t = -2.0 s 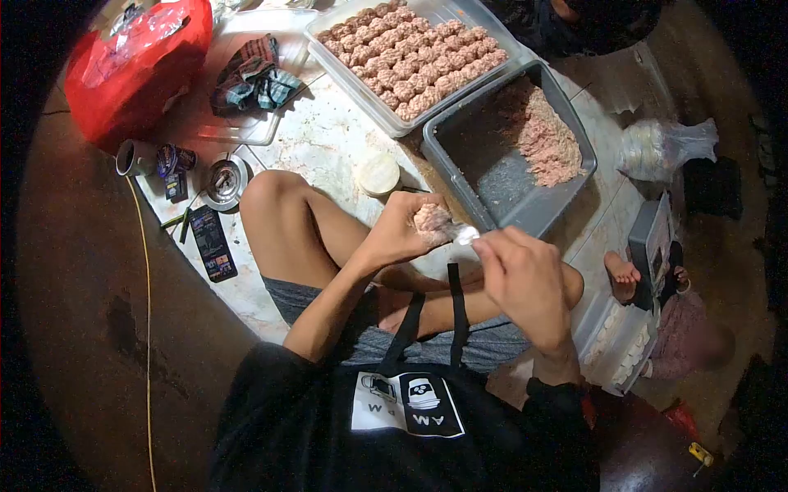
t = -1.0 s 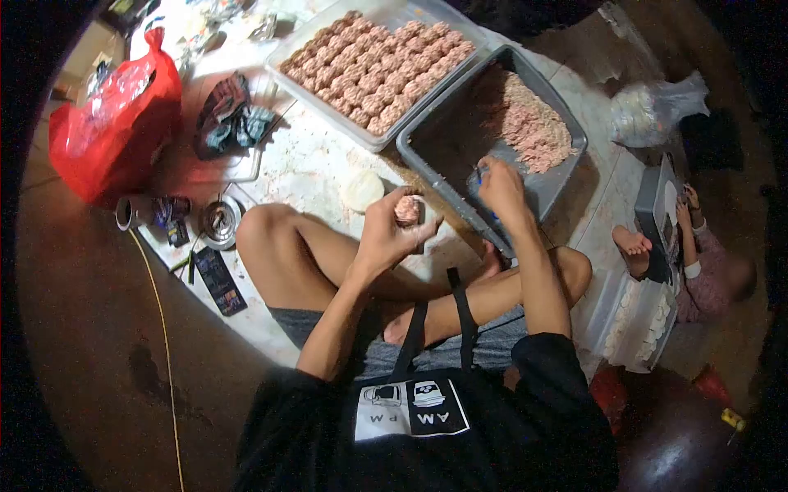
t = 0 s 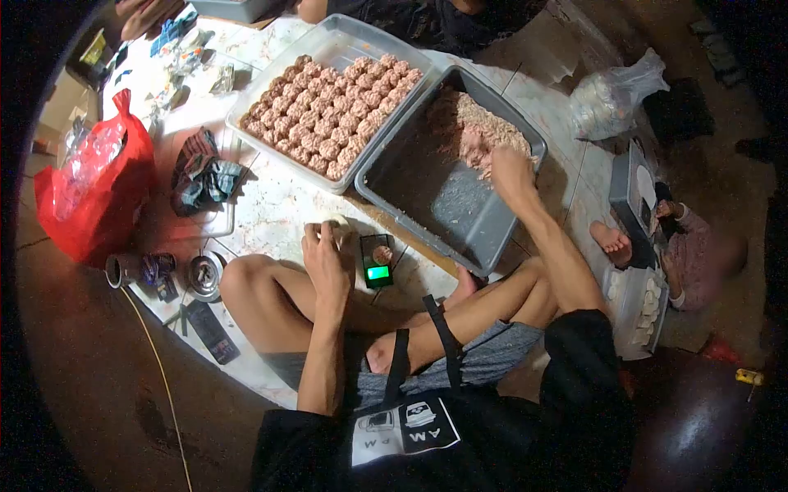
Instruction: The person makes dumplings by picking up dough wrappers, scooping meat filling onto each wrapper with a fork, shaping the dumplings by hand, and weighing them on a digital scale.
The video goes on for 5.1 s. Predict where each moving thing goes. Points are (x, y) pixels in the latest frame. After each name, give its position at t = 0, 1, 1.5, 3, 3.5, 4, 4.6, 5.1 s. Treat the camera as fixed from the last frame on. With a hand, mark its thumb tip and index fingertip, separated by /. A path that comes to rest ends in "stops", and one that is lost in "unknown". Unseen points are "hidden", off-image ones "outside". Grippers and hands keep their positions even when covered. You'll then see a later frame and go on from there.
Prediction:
metal fork with blue handle: (488, 150) (472, 174) (387, 259) (425, 257) (402, 255) (409, 266) (415, 249) (419, 267)
dough wrapper with meat filling: hidden (305, 227) (365, 244) (394, 278) (368, 256) (350, 257) (358, 251) (358, 256)
left hand: (345, 238)/(336, 230) (290, 231)/(291, 226) (319, 229)/(372, 220) (382, 275)/(390, 257) (387, 266)/(375, 242) (390, 262)/(363, 234) (393, 258)/(374, 252) (394, 264)/(375, 252)
right hand: (497, 164)/(497, 167) (481, 183)/(484, 183) (403, 269)/(397, 258) (403, 259)/(412, 264) (422, 264)/(410, 251) (426, 279)/(421, 268) (431, 273)/(429, 270) (435, 285)/(435, 279)

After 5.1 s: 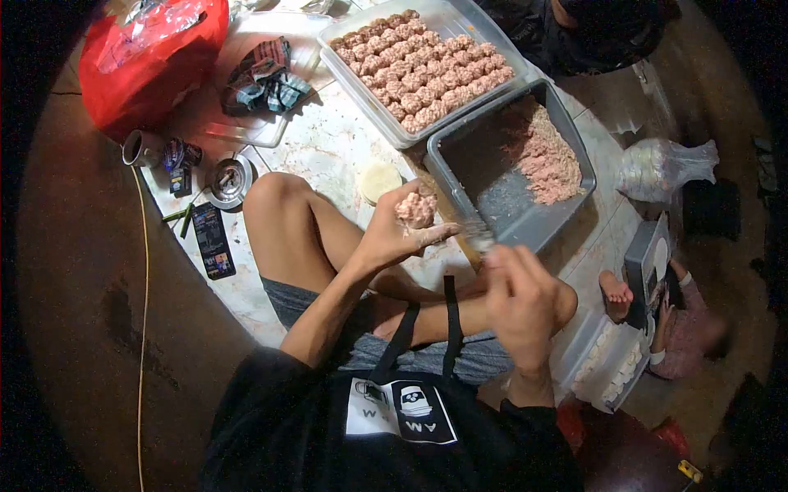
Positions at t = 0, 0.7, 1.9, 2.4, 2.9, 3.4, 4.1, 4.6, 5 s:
metal fork with blue handle: (481, 240) (442, 245) hidden (488, 198) (488, 198) (488, 198) (488, 198) (491, 192) (561, 182)
dough wrapper with meat filling: (416, 210) (421, 217) (368, 202) (390, 199) (409, 182) (436, 196) (430, 22) (454, 31) (454, 31)
round dough wrapper: hidden hidden hidden hidden (377, 183) (377, 183) (373, 173) (408, 192) (439, 209)
left hand: (450, 230)/(435, 212) (447, 204)/(436, 177) (410, 191)/(392, 197) (408, 172)/(390, 179) (427, 210)/(391, 148) (397, 193)/(389, 181) (374, 156)/(376, 158) (430, 184)/(427, 189) (458, 205)/(459, 209)
right hand: (493, 261)/(493, 257) (457, 260)/(460, 262) (436, 192)/(431, 180) (458, 25)/(473, 29) (417, 210)/(408, 139) (432, 198)/(432, 178) (416, 6)/(432, 21) (489, 201)/(496, 202) (565, 187)/(565, 190)

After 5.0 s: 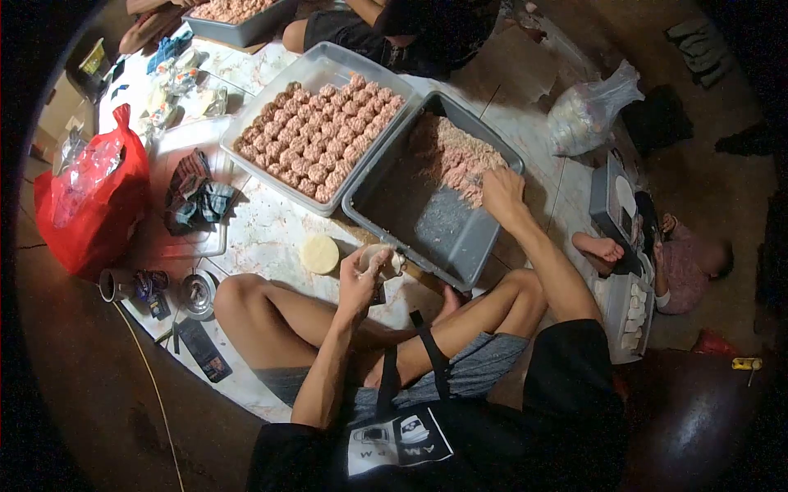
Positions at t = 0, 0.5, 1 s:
metal fork with blue handle: (481, 182) (477, 185) (463, 195)
right hand: (490, 184)/(491, 187) (486, 190)/(487, 178) (474, 205)/(471, 199)

